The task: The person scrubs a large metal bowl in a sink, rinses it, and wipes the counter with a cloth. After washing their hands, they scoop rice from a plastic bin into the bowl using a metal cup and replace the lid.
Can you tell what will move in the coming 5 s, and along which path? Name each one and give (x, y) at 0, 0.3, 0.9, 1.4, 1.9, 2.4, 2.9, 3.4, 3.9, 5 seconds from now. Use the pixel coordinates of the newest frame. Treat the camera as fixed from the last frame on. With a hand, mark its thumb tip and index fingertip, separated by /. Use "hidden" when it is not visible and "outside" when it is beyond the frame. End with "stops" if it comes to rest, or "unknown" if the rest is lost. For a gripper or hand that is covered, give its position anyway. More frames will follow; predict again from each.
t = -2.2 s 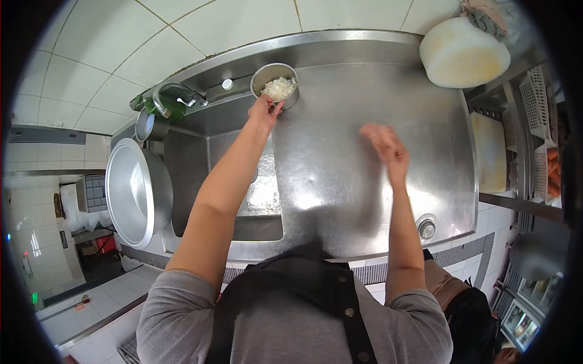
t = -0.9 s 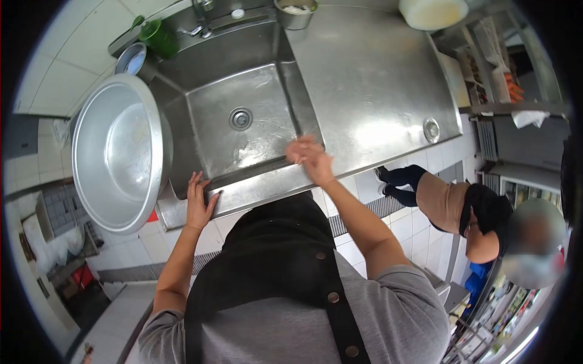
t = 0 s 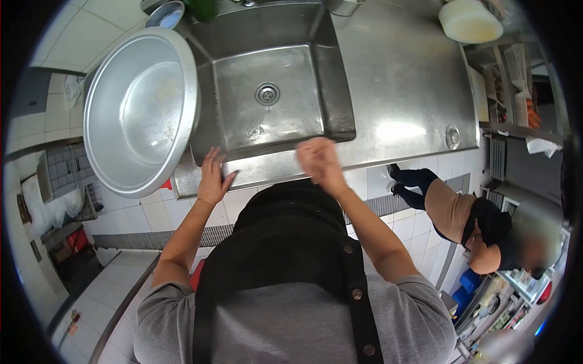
pink cloth: (312, 153) (245, 158) (239, 24) (253, 40) (270, 39) (267, 57) (272, 64) hidden hidden hidden
left hand: (235, 173)/(223, 155) (236, 175)/(222, 154) (260, 148)/(250, 134) (263, 104)/(249, 90) (276, 32)/(265, 38) (263, 42)/(261, 45) (264, 42)/(263, 45) (266, 9)/(270, 9) outside/(273, 1) (253, 0)/(255, 1)
right hand: (315, 158)/(315, 154) (245, 157)/(241, 151) (237, 10)/outside (240, 21)/(229, 17) outside outside outside outside outside outside

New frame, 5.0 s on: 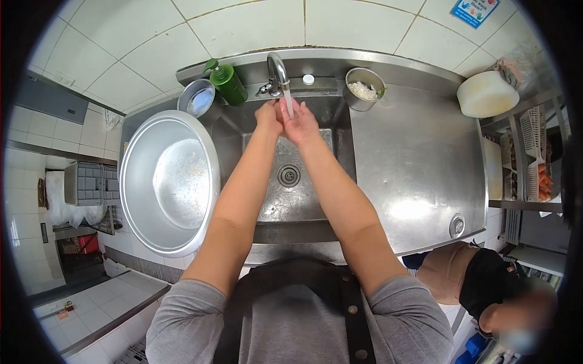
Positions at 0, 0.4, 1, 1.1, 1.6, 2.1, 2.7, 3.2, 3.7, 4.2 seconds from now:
pink cloth: hidden (287, 161) (290, 157) (292, 161) (284, 177) (288, 200) (275, 216) (280, 213) (296, 220) (300, 165)
left hand: (276, 100)/(277, 99) (273, 136)/(275, 137) (286, 145)/(285, 146) (289, 148)/(286, 151) (277, 163)/(278, 168) (270, 186)/(278, 188) (270, 208)/(275, 206) (288, 217)/(288, 213) (301, 222)/(299, 221) (297, 133)/(300, 134)
right hand: (300, 101)/(289, 97) (293, 84)/(282, 82) (303, 94)/(284, 92) (299, 100)/(283, 102) (305, 96)/(287, 95) (280, 105)/(266, 110) (250, 147)/(243, 152) (268, 142)/(258, 146) (288, 126)/(277, 127) (289, 135)/(285, 151)

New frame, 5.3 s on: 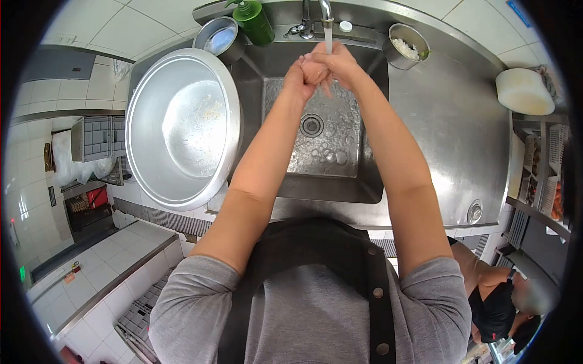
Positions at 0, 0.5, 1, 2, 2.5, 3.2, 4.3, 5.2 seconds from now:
large metal bowl: (183, 129) (183, 129) (183, 129) (183, 129) (183, 129) (183, 129) (184, 131) (296, 129)
pink cloth: (319, 75) (326, 76) (328, 80) hidden hidden (417, 171) (417, 171) hidden
left hand: (299, 54)/(318, 55) (312, 61)/(329, 68) (307, 51)/(316, 59) (374, 146)/(364, 145) (365, 186)/(359, 180) (290, 23)/(296, 33) (155, 203)/(156, 207) (293, 302)/(291, 303)
right hand: (309, 59)/(312, 60) (328, 59)/(330, 62) (347, 60)/(345, 69) (333, 97)/(330, 104) (332, 137)/(337, 137) (425, 207)/(436, 196) (229, 121)/(234, 103) (306, 145)/(299, 137)

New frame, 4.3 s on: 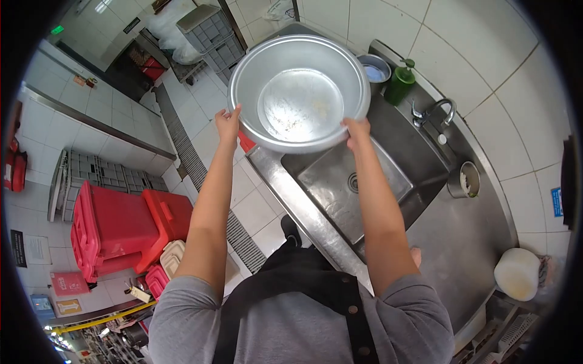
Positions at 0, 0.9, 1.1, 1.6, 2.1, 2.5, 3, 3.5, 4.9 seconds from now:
large metal bowl: (299, 95) (374, 167) (336, 138) (154, 244) (155, 308) (154, 307) (146, 303) (146, 301) (151, 297)
beige plastic bin lid: hidden (187, 276) (187, 276) (187, 276) (187, 276) (187, 276) (187, 276) (187, 276) (200, 272)
left hand: (236, 107)/(228, 110) (298, 256)/(292, 257) (248, 251)/(241, 253) (146, 283)/(142, 279) (169, 335)/(175, 336) (178, 326)/(181, 329) (163, 324)/(164, 327) stops
right hand: (341, 120)/(350, 115) (367, 181)/(363, 174) (357, 171)/(352, 163) (174, 205)/(181, 201) (152, 280)/(154, 275) (145, 280)/(146, 280) (167, 279)/(165, 270) (201, 308)/(195, 304) (170, 250)/(178, 241)

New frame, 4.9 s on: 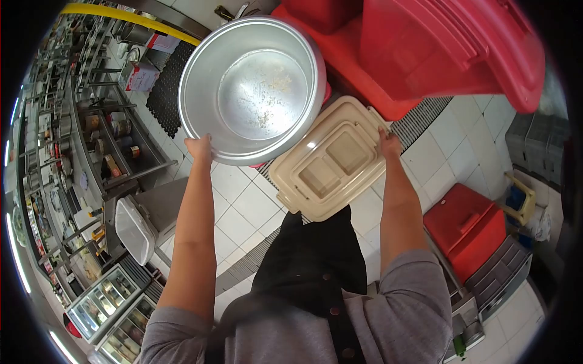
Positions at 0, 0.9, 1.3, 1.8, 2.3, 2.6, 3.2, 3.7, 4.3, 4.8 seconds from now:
large metal bowl: (252, 91) (251, 90) (247, 90) (244, 91) (247, 92) (248, 92) (247, 93) (251, 97) stops
beige plastic bin lid: (332, 159) (330, 164) (337, 174) (545, 247) hidden hidden hidden hidden hidden hidden
steel measuring cup: hidden hidden hidden (314, 173) (314, 173) (314, 173) (314, 173) (314, 173) (317, 174) (348, 151)
right hand: (376, 129)/(387, 136) (335, 163)/(347, 154) (328, 191)/(340, 186) unknown

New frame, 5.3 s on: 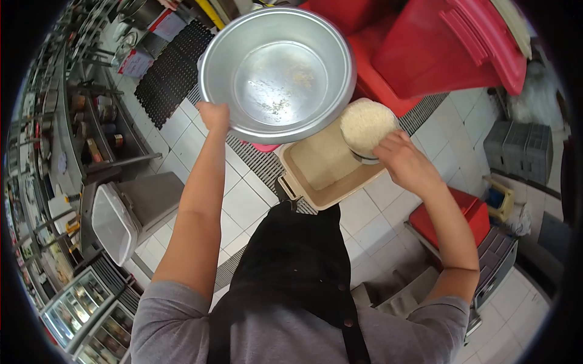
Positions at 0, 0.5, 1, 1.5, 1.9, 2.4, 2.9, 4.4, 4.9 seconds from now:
large metal bowl: (277, 76) (272, 76) (277, 76) (280, 86) (282, 95) (278, 86) (272, 80) (279, 91) (271, 85)
steel measuring cup: (368, 130) (293, 72) (379, 134) (352, 143) (348, 150) (342, 160) (341, 76) (358, 153) (320, 56)
right hand: (388, 160)/(377, 153) (310, 55)/(300, 57) (396, 135)/(384, 126) (347, 145)/(367, 152) (321, 153)/(340, 143) (350, 166)/(348, 157) (362, 85)/(367, 52) (367, 157)/(366, 146) (338, 66)/(339, 36)

